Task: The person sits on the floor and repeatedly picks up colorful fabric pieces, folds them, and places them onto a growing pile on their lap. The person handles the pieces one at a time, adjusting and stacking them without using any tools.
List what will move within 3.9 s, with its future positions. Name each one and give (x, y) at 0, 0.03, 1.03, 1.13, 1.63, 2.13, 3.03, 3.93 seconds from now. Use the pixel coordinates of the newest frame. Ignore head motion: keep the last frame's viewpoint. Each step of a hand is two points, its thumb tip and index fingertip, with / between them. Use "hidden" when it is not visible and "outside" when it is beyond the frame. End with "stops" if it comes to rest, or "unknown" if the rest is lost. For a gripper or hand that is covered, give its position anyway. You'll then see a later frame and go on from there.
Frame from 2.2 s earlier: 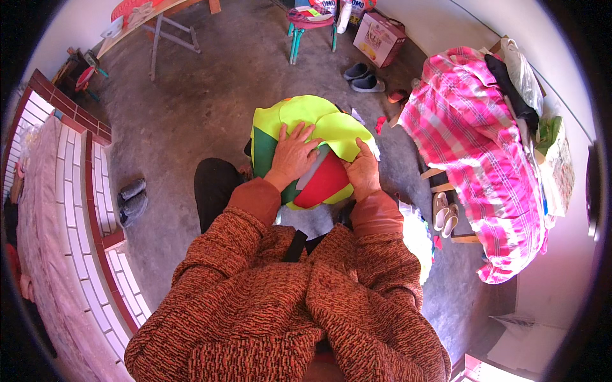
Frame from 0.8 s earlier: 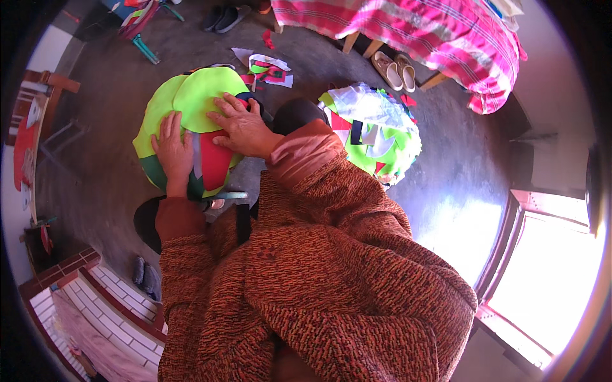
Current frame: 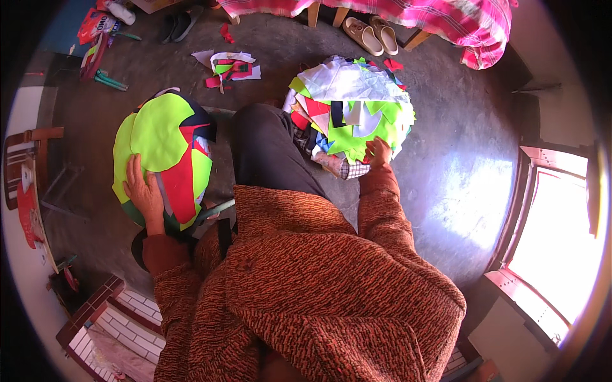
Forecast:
white fabric piece: (366, 121) (366, 121) (366, 121) (366, 121) (357, 118) (379, 131) (122, 120) (130, 216)
angular lime green fabric piece: hidden hidden (386, 119) (388, 119) (389, 117) (379, 142) (200, 101) (179, 145)
left hand: (149, 170)/(138, 155) (149, 170)/(138, 155) (146, 173)/(136, 158) (146, 173)/(136, 158) (147, 172)/(138, 156) (150, 170)/(140, 154) (141, 190)/(132, 181) (149, 194)/(142, 184)
right hand: (375, 138)/(374, 135) (377, 140)/(378, 137) (375, 121)/(385, 127) (373, 119)/(383, 127) (372, 123)/(379, 127) (390, 133)/(388, 126) (197, 101)/(186, 85) (189, 138)/(182, 125)

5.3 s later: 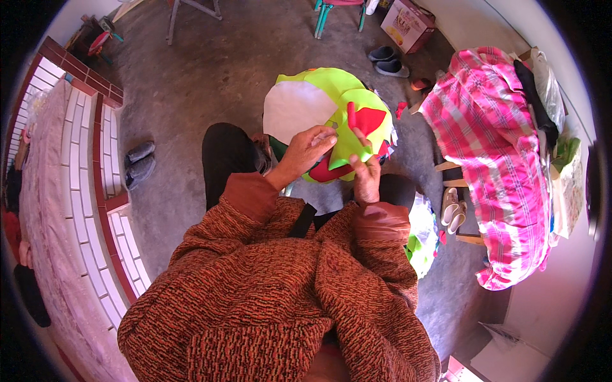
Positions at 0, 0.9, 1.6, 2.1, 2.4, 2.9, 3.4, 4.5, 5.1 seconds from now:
angular lime green fabric piece: (348, 143) (340, 144) (319, 132) (338, 61) (340, 131) (346, 141) (346, 141) (363, 156) (363, 156)
red triangular fabric piece: (366, 120) (360, 121) (371, 136) (411, 178) (410, 177) (406, 176) (402, 166) (319, 135) (317, 136)
left hand: (332, 141)/(333, 132) (342, 159)/(342, 126) (310, 121)/(314, 114) (334, 70)/(335, 61) (340, 157)/(348, 150) (338, 170)/(347, 163) (337, 173)/(349, 165) (290, 126)/(287, 111) (283, 122)/(278, 104)
right hand: (352, 156)/(356, 132) (344, 167)/(347, 131) (400, 172)/(393, 132) (432, 185)/(434, 173) (429, 182)/(433, 172) (423, 176)/(427, 166) (419, 159)/(424, 149) (326, 162)/(324, 151) (320, 182)/(314, 182)

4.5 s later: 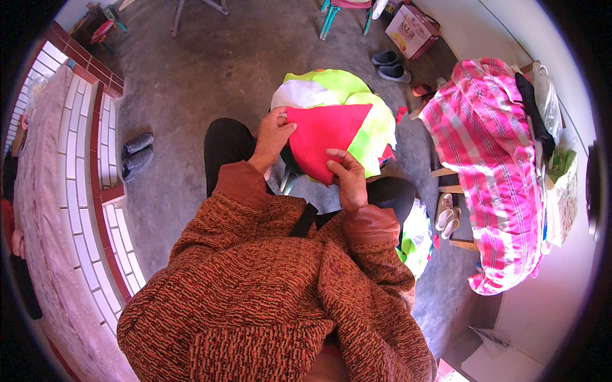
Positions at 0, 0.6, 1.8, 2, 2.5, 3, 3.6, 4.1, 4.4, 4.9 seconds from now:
red triangular fabric piece: (323, 136) (321, 137) (322, 123) stops
notched neon green fabric piece: hidden hidden (418, 251) (418, 251) (418, 251) (418, 251) (414, 246) (419, 234) (462, 235) (440, 182)
dark navy fabric piece: hidden hidden (394, 233) (394, 233) (394, 233) (394, 233) (388, 236) (395, 228) (400, 220) (416, 197)
left hand: (295, 124)/(292, 109) (288, 120)/(285, 102) (320, 147)/(330, 130) (318, 147)/(329, 130) (317, 146)/(326, 128) (317, 146)/(322, 128) (319, 148)/(321, 129) (319, 146)/(326, 129) (315, 147)/(327, 131) (336, 159)/(342, 134)
right hand: (330, 162)/(328, 151) (322, 181)/(316, 181) (424, 219)/(422, 214) (400, 249)/(397, 248) (386, 253)/(385, 251) (397, 253)/(393, 250) (379, 246)/(384, 248) (403, 263)/(403, 258) (442, 257)/(443, 240) (381, 200)/(384, 199)

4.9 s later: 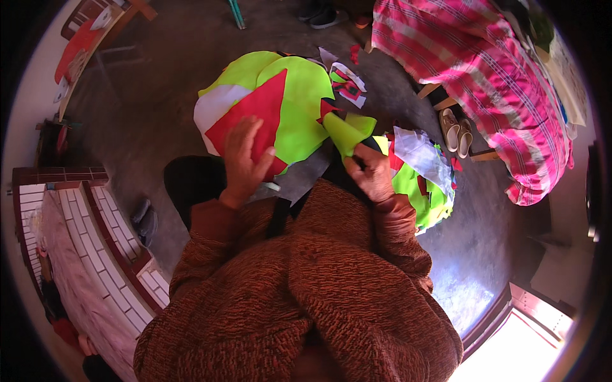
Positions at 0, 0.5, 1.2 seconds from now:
notched neon green fabric piece: (348, 131) (348, 143) (334, 145)
left hand: (271, 149)/(262, 122) (352, 152)/(339, 137) (305, 127)/(311, 117)
right hand: (347, 163)/(350, 160) (338, 173)/(337, 167) (368, 157)/(384, 142)

